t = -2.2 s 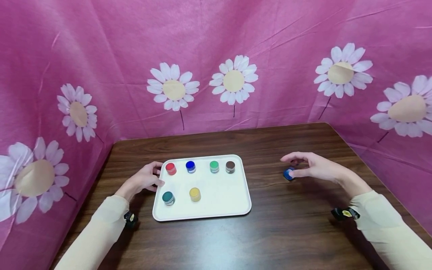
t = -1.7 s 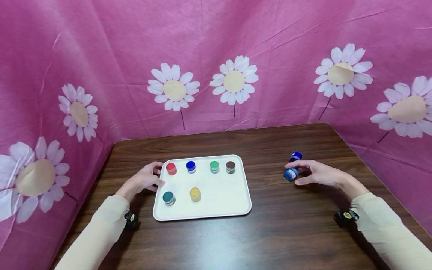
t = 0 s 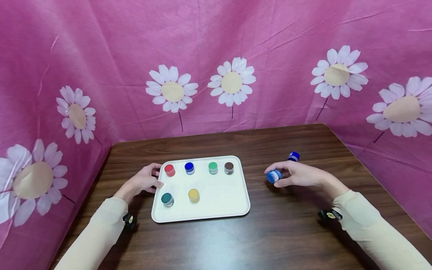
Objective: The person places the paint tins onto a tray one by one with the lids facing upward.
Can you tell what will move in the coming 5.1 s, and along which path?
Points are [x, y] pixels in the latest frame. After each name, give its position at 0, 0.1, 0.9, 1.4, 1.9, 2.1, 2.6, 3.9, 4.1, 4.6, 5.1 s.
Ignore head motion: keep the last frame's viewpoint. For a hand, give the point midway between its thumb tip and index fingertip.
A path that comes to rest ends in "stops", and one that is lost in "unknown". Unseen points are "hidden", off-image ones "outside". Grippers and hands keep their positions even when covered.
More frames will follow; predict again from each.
light blue paint tin: [274, 176] [271, 176] [239, 180] [228, 185] [224, 186] [223, 186] [218, 188] [218, 191] stops
right hand: [275, 180] [272, 180] [240, 186] [229, 191] [225, 192] [223, 194] [218, 195] stops

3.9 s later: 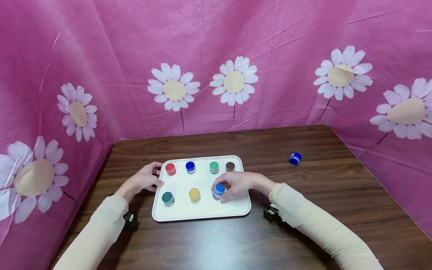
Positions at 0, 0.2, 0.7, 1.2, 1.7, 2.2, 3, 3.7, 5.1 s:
right hand: [220, 198] [220, 198] [220, 198] [220, 198] [221, 198] [221, 196] [258, 159] [297, 159] [295, 165]

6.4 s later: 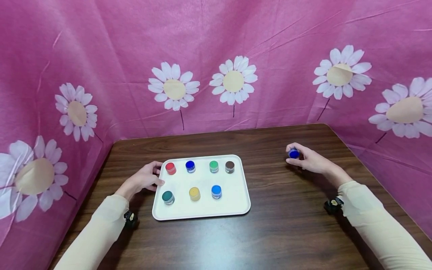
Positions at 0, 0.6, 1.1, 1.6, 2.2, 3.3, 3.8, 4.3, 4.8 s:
dark blue paint tin: [294, 154] [283, 154] [271, 155] [258, 163] [244, 179] [236, 186] [236, 187] [236, 188] hidden
right hand: [293, 157] [283, 156] [271, 157] [258, 167] [245, 184] [237, 192] stops

